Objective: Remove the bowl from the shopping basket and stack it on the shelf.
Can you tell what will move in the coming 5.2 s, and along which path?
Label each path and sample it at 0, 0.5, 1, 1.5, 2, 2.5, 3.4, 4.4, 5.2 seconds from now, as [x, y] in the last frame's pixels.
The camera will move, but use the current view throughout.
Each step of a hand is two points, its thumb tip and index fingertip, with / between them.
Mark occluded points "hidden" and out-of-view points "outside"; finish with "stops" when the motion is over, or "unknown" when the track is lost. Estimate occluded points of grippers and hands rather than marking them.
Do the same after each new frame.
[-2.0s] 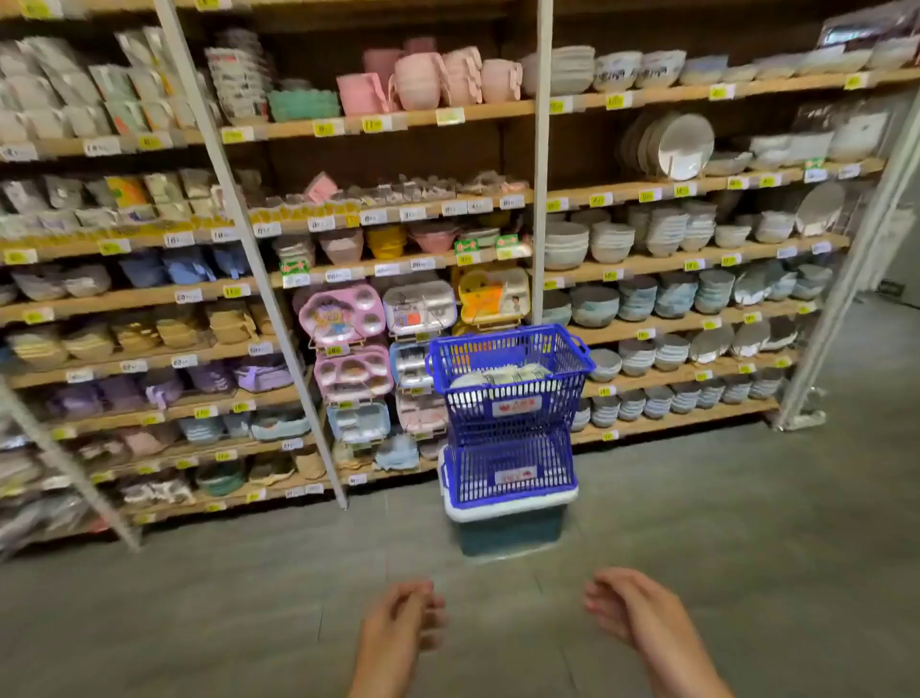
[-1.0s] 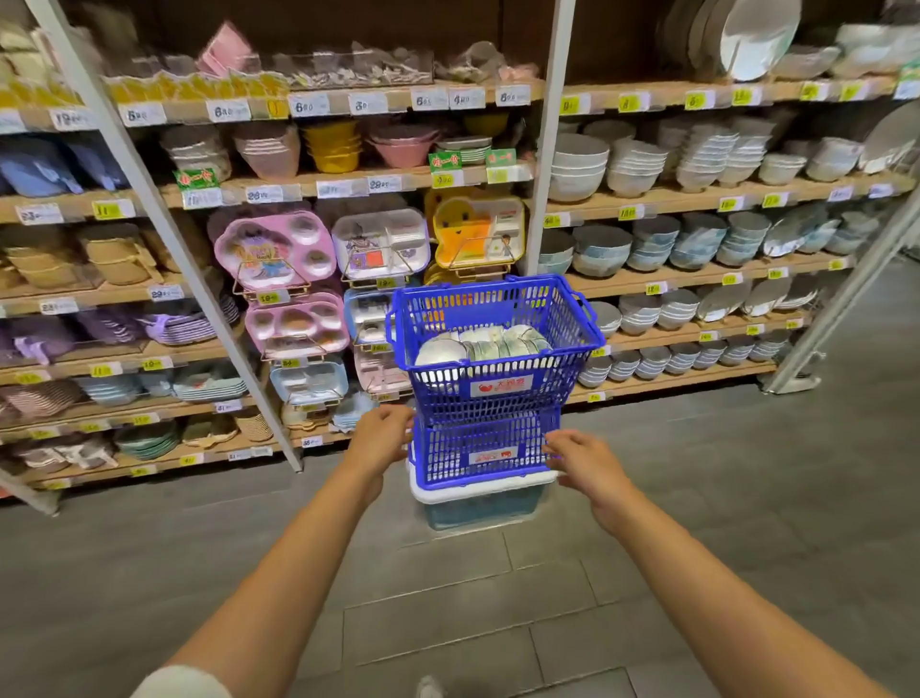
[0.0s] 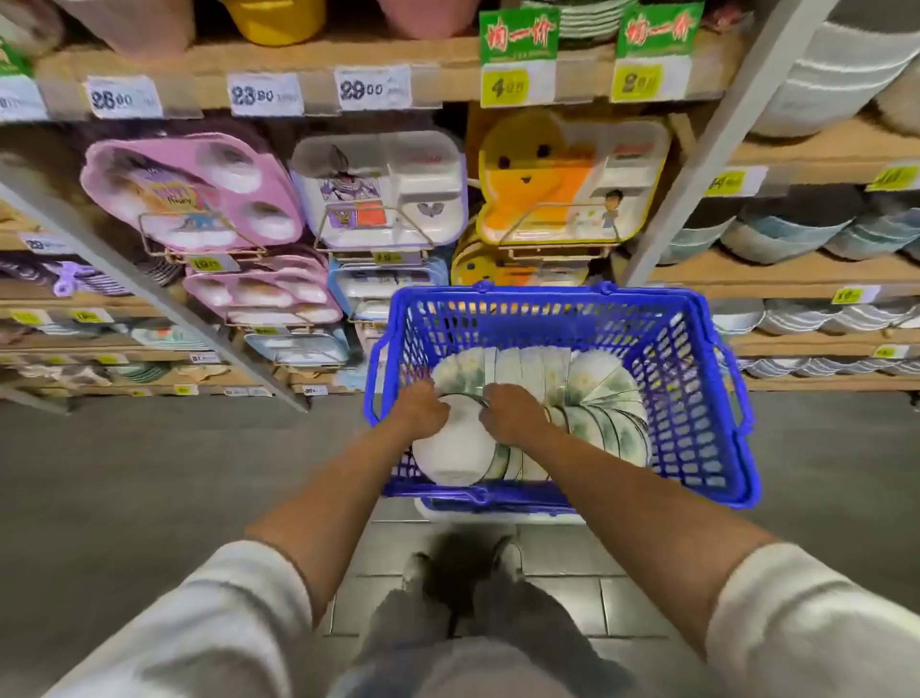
white floral bowl with dark rim: [454, 440] [458, 448] [467, 439] [461, 337] [578, 181] outside outside outside outside
left hand: [443, 404]/[433, 390] [436, 419]/[438, 405] [433, 410]/[447, 390] [427, 325]/[438, 297] [519, 157]/[544, 133] outside outside outside outside
right hand: [485, 407]/[490, 403] [476, 400]/[477, 400] [475, 388]/[478, 391] [496, 298]/[500, 318] [656, 131]/[649, 144] outside outside outside outside

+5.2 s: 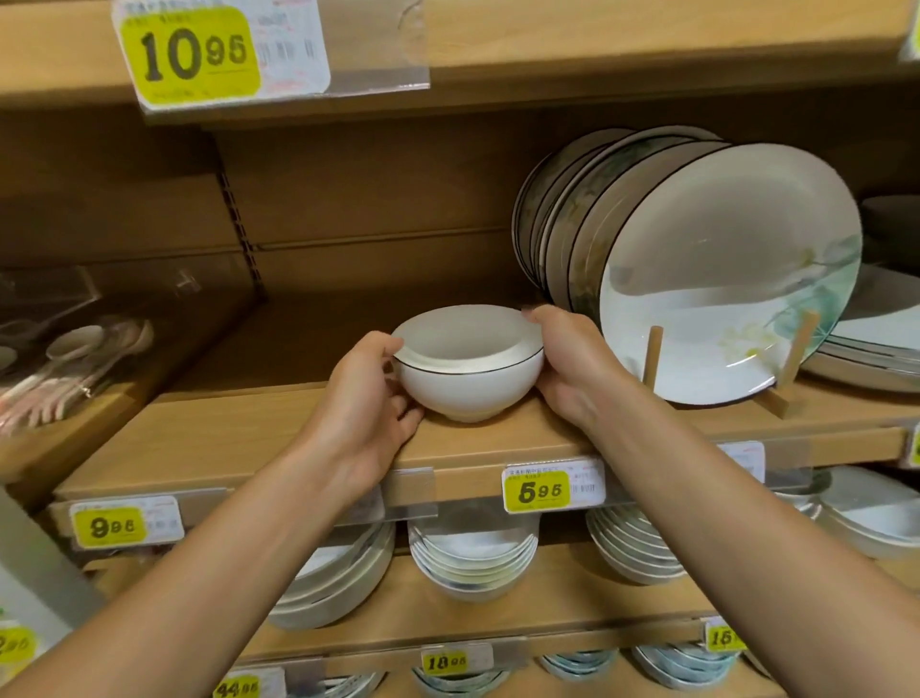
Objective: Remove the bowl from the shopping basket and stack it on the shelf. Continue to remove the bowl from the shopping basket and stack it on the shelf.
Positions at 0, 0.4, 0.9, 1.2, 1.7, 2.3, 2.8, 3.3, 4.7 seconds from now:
left hand: [405, 347]/[417, 338] [404, 345]/[417, 335] [408, 345]/[420, 341] [419, 341]/[436, 337] [410, 338]/[426, 339] [412, 343]/[418, 328] [353, 359]/[361, 345] unknown
right hand: [522, 322]/[500, 316] [515, 334]/[506, 321] [528, 317]/[518, 317] [523, 317]/[518, 316] [539, 315]/[519, 318] [543, 312]/[518, 322] [571, 345]/[551, 333] outside outside

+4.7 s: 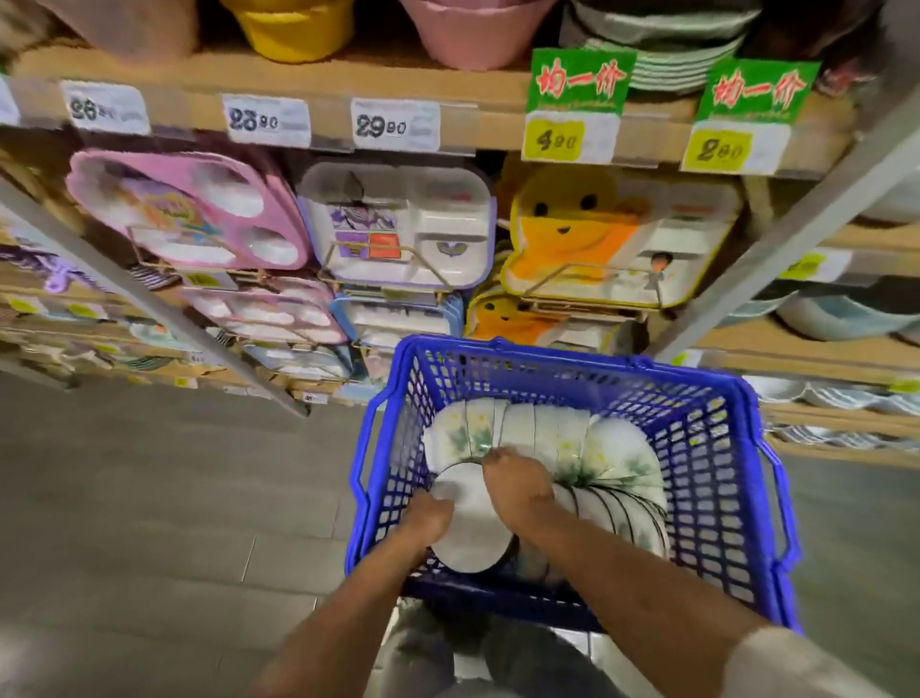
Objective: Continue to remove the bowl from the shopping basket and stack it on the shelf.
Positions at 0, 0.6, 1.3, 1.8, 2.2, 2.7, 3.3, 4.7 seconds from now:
white floral bowl with dark rim: [470, 518] [478, 436] outside outside outside outside outside outside
left hand: [448, 503]/[432, 498] [435, 421]/[451, 398] [909, 411]/outside outside outside unknown
right hand: [506, 478]/[498, 467] [529, 400]/[534, 412] outside unknown

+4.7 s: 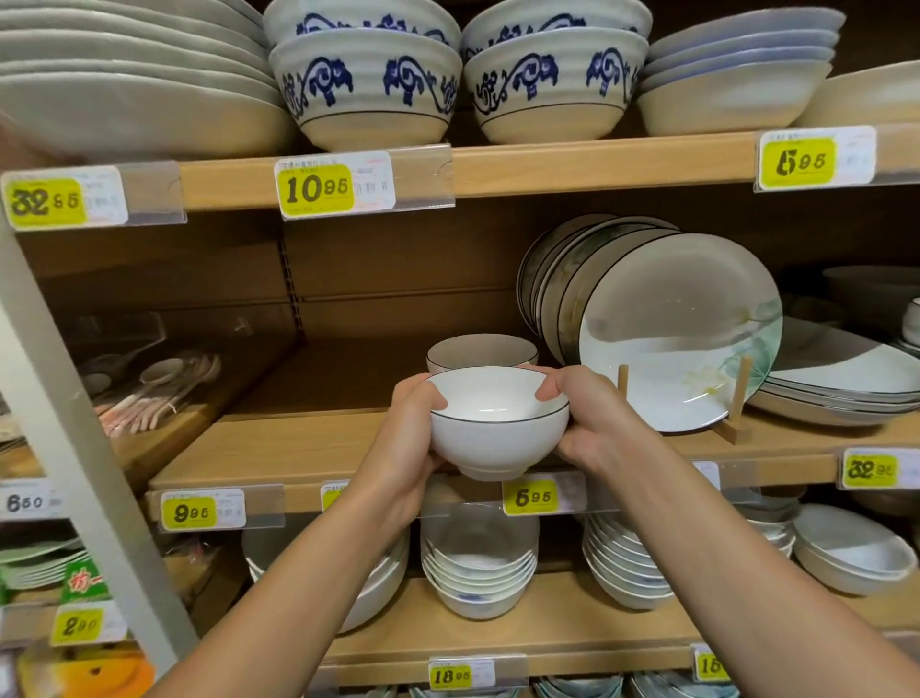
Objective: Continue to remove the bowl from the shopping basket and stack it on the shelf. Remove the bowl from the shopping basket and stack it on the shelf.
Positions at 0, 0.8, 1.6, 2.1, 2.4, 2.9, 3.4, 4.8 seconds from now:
white floral bowl with dark rim: [496, 420] [481, 411] [481, 412] [481, 412] [484, 415] [483, 414] [481, 409] hidden
left hand: [439, 401]/[447, 377] [450, 397]/[415, 371] [424, 387]/[421, 380] [446, 406]/[446, 378] [424, 393]/[445, 389] [436, 398]/[446, 377] [432, 387]/[449, 372] outside
right hand: [549, 406]/[519, 373] [530, 388]/[511, 366] [527, 387]/[515, 371] [529, 392]/[509, 374] [532, 395]/[517, 381] [534, 385]/[512, 371] [529, 377]/[513, 364] outside

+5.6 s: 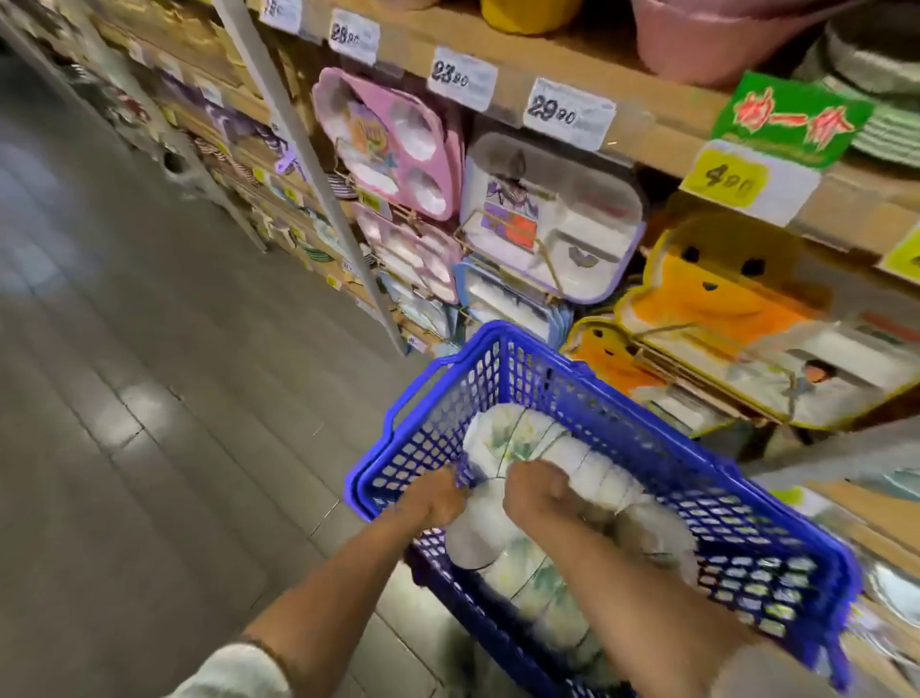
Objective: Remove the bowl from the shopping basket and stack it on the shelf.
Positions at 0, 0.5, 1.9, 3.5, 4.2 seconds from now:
white floral bowl with dark rim: [480, 527] [489, 521] outside hidden hidden
left hand: [467, 489]/[455, 489] [467, 465]/[471, 474] unknown

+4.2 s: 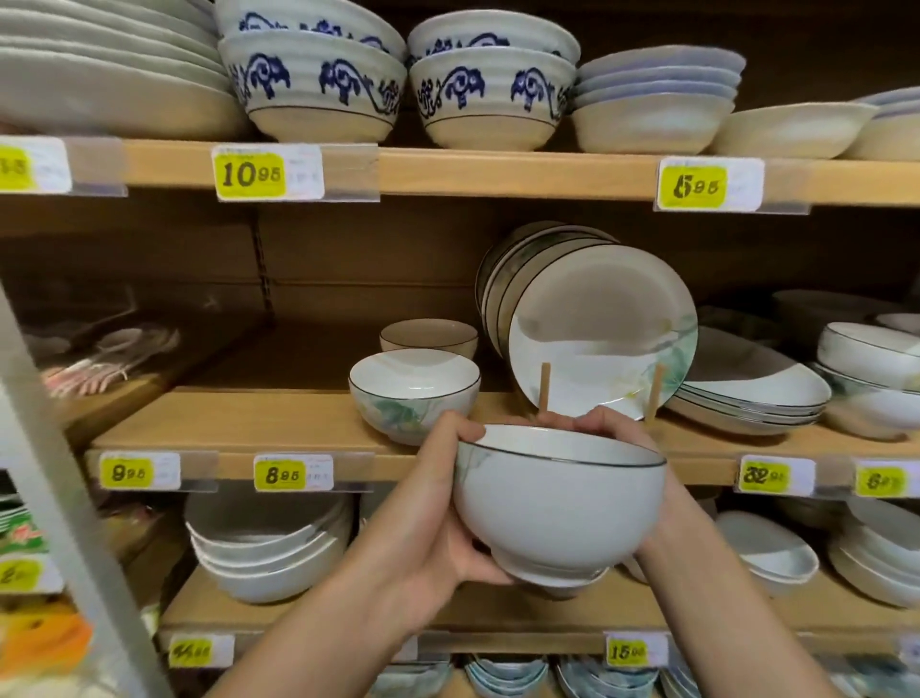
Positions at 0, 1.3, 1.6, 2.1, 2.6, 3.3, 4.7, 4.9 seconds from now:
white floral bowl with dark rim: [428, 337] [428, 337] [428, 337] [428, 337] [428, 337] [428, 337] [413, 307] [413, 307]
white floral bowl with dark rim: [559, 504] [403, 467] [406, 439] [407, 412] [403, 398] [411, 405] stops
left hand: [495, 436]/[537, 438] [323, 434]/[350, 399] [331, 401]/[352, 379] [334, 376]/[358, 353] [331, 365]/[352, 346] [362, 293]/[396, 318] [370, 300]/[408, 312] [371, 303]/[410, 315]
right hand: [572, 425]/[542, 422] [446, 441]/[443, 403] [451, 403]/[445, 382] [455, 380]/[447, 356] [445, 368]/[444, 342] [455, 301]/[464, 313] [468, 299]/[443, 309] [471, 299]/[444, 309]

